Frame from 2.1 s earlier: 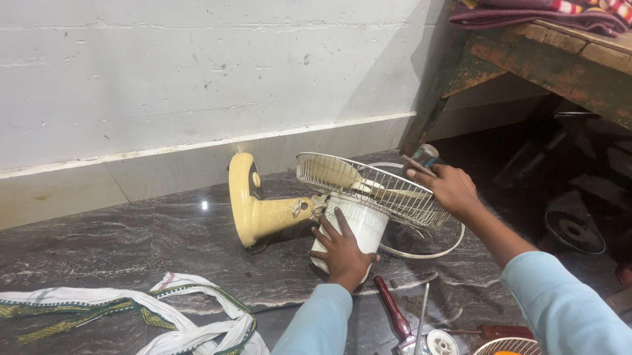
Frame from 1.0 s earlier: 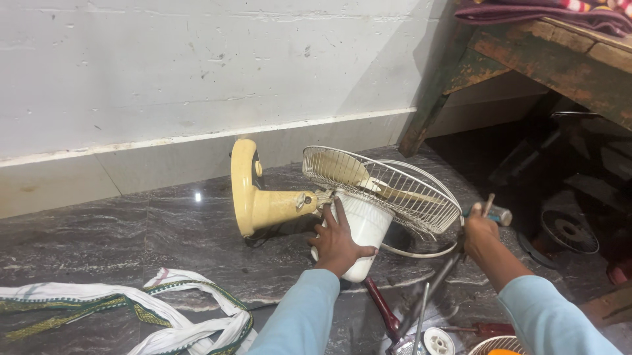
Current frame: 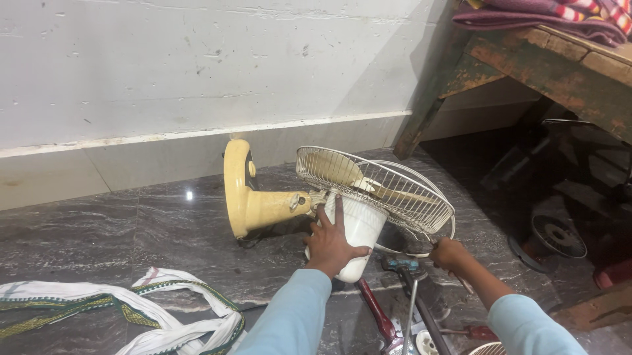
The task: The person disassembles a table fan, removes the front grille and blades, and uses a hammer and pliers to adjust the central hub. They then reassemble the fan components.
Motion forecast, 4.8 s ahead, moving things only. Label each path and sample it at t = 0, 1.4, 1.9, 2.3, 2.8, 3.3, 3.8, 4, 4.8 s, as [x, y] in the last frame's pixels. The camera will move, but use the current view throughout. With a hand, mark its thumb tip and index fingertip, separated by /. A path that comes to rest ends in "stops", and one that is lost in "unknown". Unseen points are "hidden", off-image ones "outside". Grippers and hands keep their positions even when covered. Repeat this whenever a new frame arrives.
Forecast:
cream table fan: [351, 200] [348, 196] [348, 198] [348, 202] [347, 200] [357, 193] [367, 200] [368, 203] [378, 232]
thin metal rod: [456, 274] [463, 211] [456, 181] [461, 187] [459, 182] [477, 160] [479, 181] [480, 189] hidden
left hand: [369, 254]/[335, 196] [367, 254]/[348, 196] [359, 235]/[308, 228] [319, 224]/[310, 240] [320, 221]/[311, 245] [316, 179]/[322, 197] [294, 137]/[281, 163] [305, 146]/[289, 173] [345, 172]/[348, 180]
right hand: [435, 255]/[437, 258] [457, 222]/[458, 228] [451, 187]/[446, 194] [461, 193]/[448, 207] [467, 186]/[450, 202] [479, 154]/[476, 175] [472, 189]/[456, 200] [480, 184]/[460, 203] [460, 259]/[452, 266]

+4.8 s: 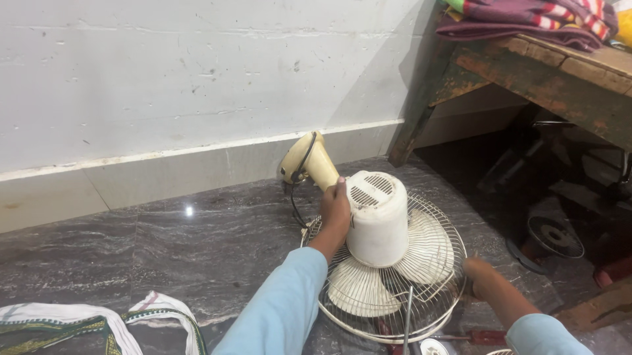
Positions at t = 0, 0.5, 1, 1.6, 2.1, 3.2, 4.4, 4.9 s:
cream table fan: [377, 240] [373, 233] [372, 225] [380, 185] [408, 205] [392, 189] stops
thin metal rod: hidden hidden hidden hidden hidden [412, 211] [400, 225] [400, 228]
left hand: [341, 181]/[344, 189] [405, 319]/[409, 294] [405, 322]/[444, 312] [442, 182]/[444, 179] [421, 184]/[439, 174] [380, 188]/[376, 153] [417, 247]/[418, 247] [414, 247]/[416, 245]
right hand: [460, 263]/[453, 270] [464, 263]/[457, 268] [463, 249]/[456, 252] [474, 245]/[474, 245] [422, 271]/[420, 275] [415, 221]/[418, 212] [407, 226]/[406, 220] [403, 226]/[403, 220]

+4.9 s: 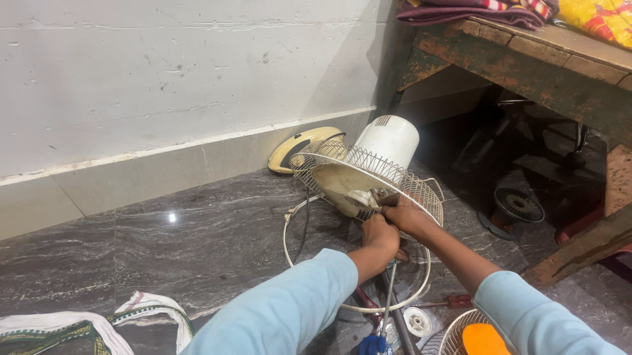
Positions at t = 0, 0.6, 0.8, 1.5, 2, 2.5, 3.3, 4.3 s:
hammer with blue head: [393, 306] [393, 306] [393, 306] [393, 306] [388, 288] [387, 290] hidden [391, 295]
left hand: [393, 225]/[395, 224] [390, 224]/[394, 232] [392, 221]/[397, 232] [389, 209]/[396, 219] [386, 197]/[394, 205] [386, 211]/[394, 221] [390, 225]/[389, 227] [378, 223]/[380, 219]
right hand: [382, 208]/[382, 202] [392, 218]/[401, 207] [399, 225]/[399, 221] [392, 241]/[394, 252] [373, 285]/[385, 276] [374, 290]/[387, 286] [384, 261]/[394, 254] [377, 288]/[384, 272]

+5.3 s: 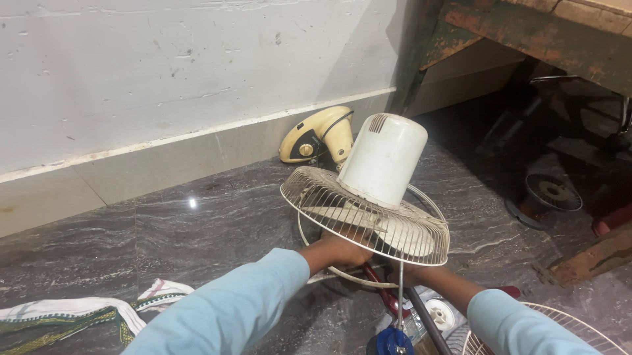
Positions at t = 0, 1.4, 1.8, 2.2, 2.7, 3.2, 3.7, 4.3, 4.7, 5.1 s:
cream table fan: [367, 187] [370, 196] [370, 196] [369, 201] [370, 201] [373, 210] [373, 210] [373, 210] [375, 214] [378, 214]
hammer with blue head: [417, 301] [435, 309] [402, 320] [413, 318] [421, 316] [426, 323] [425, 323] [432, 336] [432, 336] hidden
left hand: [367, 250]/[358, 260] [339, 285]/[335, 280] [333, 278]/[332, 277] [332, 282]/[331, 278] [330, 277]/[328, 277] [306, 246]/[301, 242] [279, 229]/[270, 226] [304, 210]/[301, 212] [320, 205]/[320, 201] [367, 233]/[351, 193]
right hand: [392, 279]/[376, 265] [399, 296]/[408, 297] [376, 302]/[397, 315] [381, 311]/[379, 302] [390, 313]/[396, 303] [400, 313]/[412, 309] [402, 310]/[418, 311] [395, 252]/[414, 252] [376, 175]/[404, 141] [363, 172]/[400, 144]

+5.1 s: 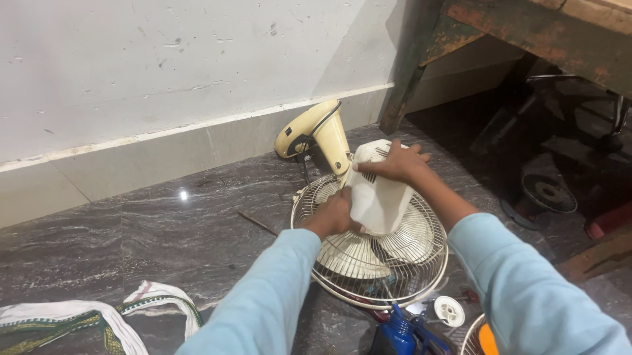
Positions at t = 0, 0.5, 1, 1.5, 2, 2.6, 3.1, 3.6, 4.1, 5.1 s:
cream table fan: [373, 212] [372, 212] [373, 213] [369, 214] [370, 203] [368, 207] [369, 207] [375, 184] [371, 189] [372, 205]
left hand: [362, 231]/[347, 191] [361, 245]/[342, 208] [361, 245]/[344, 208] [361, 241]/[344, 209] [351, 238]/[345, 215] [313, 279]/[345, 225] [319, 251]/[341, 229] [332, 225]/[352, 198] [364, 109]/[365, 99] [372, 203]/[361, 190]
right hand: [359, 170]/[397, 142] [363, 173]/[395, 143] [363, 172]/[398, 142] [363, 171]/[389, 142] [364, 248]/[354, 229] [348, 308]/[351, 241] [353, 306]/[346, 244] [381, 257]/[366, 204] [429, 143]/[414, 114] [388, 231]/[397, 206]

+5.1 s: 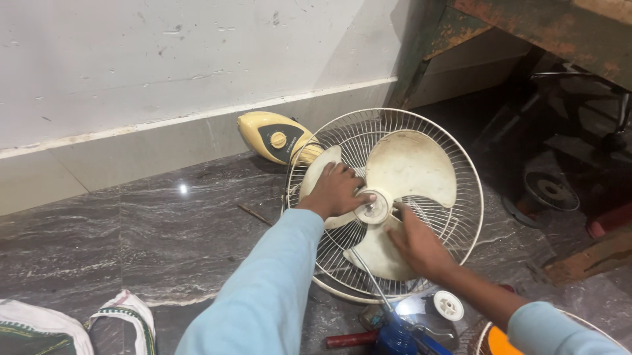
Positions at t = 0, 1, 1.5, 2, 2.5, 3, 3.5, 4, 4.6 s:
left hand: [373, 199]/[361, 185] [362, 200]/[352, 215] [364, 207]/[356, 214] [364, 207]/[362, 190] [368, 210]/[349, 200] [369, 220]/[349, 203] [370, 234]/[346, 199] [349, 212]/[357, 182] [342, 186]/[364, 163]
right hand: [388, 227]/[398, 202] [381, 201]/[388, 199] [370, 220]/[387, 193] [405, 247]/[387, 213] [412, 214]/[386, 181] [384, 218]/[386, 181] [378, 224]/[396, 196] [379, 221]/[398, 214] [393, 193]/[402, 188]

